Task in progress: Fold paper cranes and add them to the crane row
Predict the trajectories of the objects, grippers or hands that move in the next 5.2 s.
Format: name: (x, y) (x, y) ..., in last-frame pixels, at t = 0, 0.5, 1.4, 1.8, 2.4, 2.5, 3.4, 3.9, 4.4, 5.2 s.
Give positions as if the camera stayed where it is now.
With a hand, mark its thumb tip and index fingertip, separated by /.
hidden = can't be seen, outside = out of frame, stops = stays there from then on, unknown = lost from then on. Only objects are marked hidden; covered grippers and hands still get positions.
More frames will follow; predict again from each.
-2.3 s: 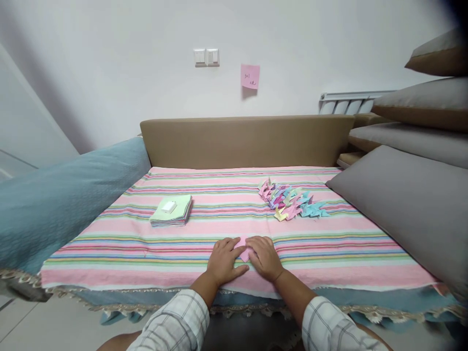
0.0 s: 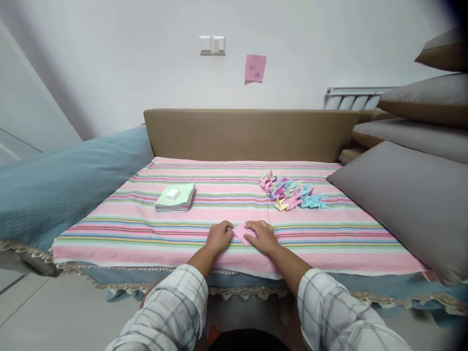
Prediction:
left hand: (230, 230)/(234, 228) (248, 248)/(239, 229) (240, 241)/(238, 229) (236, 241)/(239, 229) (235, 241)/(238, 228) (236, 242)/(239, 229) (238, 244)/(242, 233) (235, 244)/(241, 234) (234, 243)/(240, 234) (241, 243)/(241, 228)

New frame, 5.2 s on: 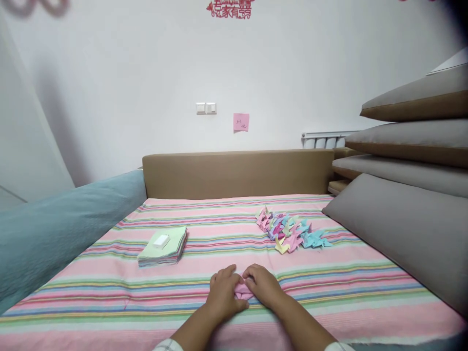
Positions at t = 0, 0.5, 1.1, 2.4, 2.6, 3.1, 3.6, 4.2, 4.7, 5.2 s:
left hand: (244, 307)/(243, 283) (235, 292)/(234, 279) (232, 288)/(234, 279) (234, 289)/(236, 283) (234, 289)/(236, 284) (233, 294)/(237, 287) (242, 297)/(240, 285) (248, 320)/(243, 284) (245, 311)/(241, 282) (245, 303)/(239, 273)
right hand: (250, 281)/(244, 280) (252, 279)/(246, 277) (255, 282)/(249, 276) (249, 291)/(244, 284) (249, 292)/(243, 284) (247, 294)/(241, 285) (247, 296)/(242, 286) (248, 295)/(243, 287) (250, 296)/(247, 293) (251, 291)/(248, 289)

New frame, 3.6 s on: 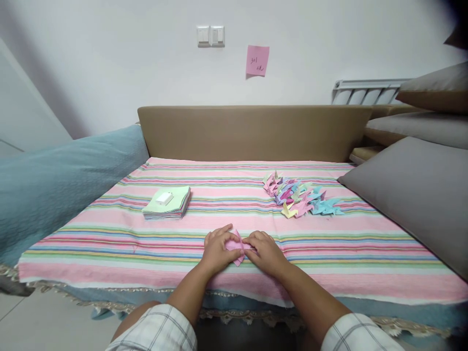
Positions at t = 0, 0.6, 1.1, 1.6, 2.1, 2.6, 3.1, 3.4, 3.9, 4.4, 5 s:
pink origami paper: (237, 247) (237, 247) (238, 244) (241, 244) (243, 244) (246, 244) (245, 247) (247, 247) (250, 245) stops
left hand: (241, 252)/(239, 242) (245, 271)/(243, 241) (244, 264)/(241, 239) (243, 257)/(239, 232) (245, 253)/(240, 232) (245, 249)/(243, 237) (246, 249)/(246, 240) (246, 249)/(248, 246) (250, 255)/(251, 254) (249, 254)/(250, 254) (247, 251)/(249, 251)
right hand: (245, 251)/(241, 242) (247, 250)/(242, 243) (248, 251)/(246, 248) (250, 247)/(247, 245) (251, 248)/(246, 233) (251, 253)/(248, 229) (253, 242)/(249, 233) (254, 239)/(251, 236) (254, 239)/(255, 240) (255, 241)/(255, 240) (263, 241)/(255, 236)

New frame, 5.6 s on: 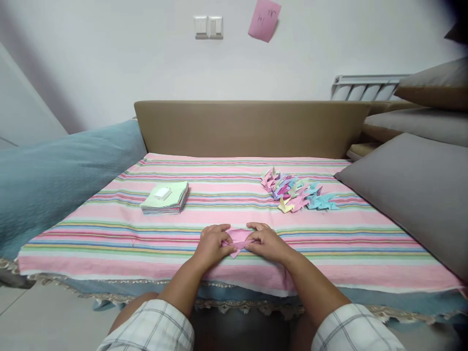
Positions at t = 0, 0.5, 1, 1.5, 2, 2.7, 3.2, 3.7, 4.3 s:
left hand: (236, 249)/(232, 245) (232, 242)/(228, 243) (232, 243)/(227, 243) (231, 245)/(227, 244) (223, 241)/(219, 242) (238, 280)/(244, 258) (238, 279)/(242, 257) (235, 277)/(237, 256) (229, 273)/(229, 255)

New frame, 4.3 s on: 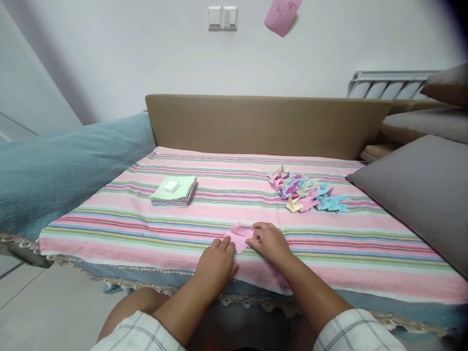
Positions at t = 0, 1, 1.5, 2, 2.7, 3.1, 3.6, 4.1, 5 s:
left hand: (235, 267)/(234, 250) (243, 266)/(247, 244) (250, 276)/(255, 250) (250, 270)/(256, 244) stops
right hand: (248, 241)/(253, 243) (254, 238)/(257, 242) (256, 239)/(260, 242) (258, 240)/(262, 242) (262, 240)/(265, 242) (269, 245)/(269, 235) (260, 239)/(263, 232) (263, 234)/(264, 235) (262, 235)/(268, 245)

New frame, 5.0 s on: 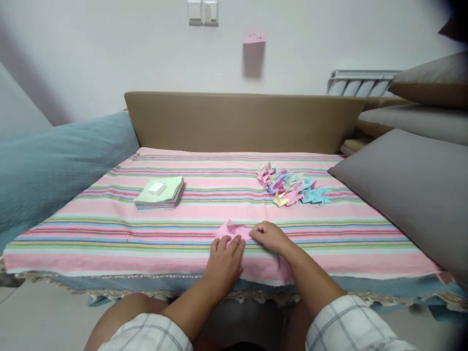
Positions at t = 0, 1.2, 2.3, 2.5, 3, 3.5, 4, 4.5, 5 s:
left hand: (242, 268)/(246, 241) (245, 268)/(248, 240) (238, 266)/(242, 242) (234, 265)/(239, 243) (227, 261)/(228, 241) (225, 260)/(221, 240) (225, 258)/(217, 240) (235, 252)/(242, 246) (229, 246)/(236, 243)
right hand: (250, 233)/(257, 242) (255, 239)/(255, 235) (252, 239)/(255, 232) (251, 239)/(256, 232) (252, 239)/(256, 233) (252, 239)/(256, 233) (252, 239)/(255, 233) (250, 237)/(250, 232) (246, 230)/(245, 228)

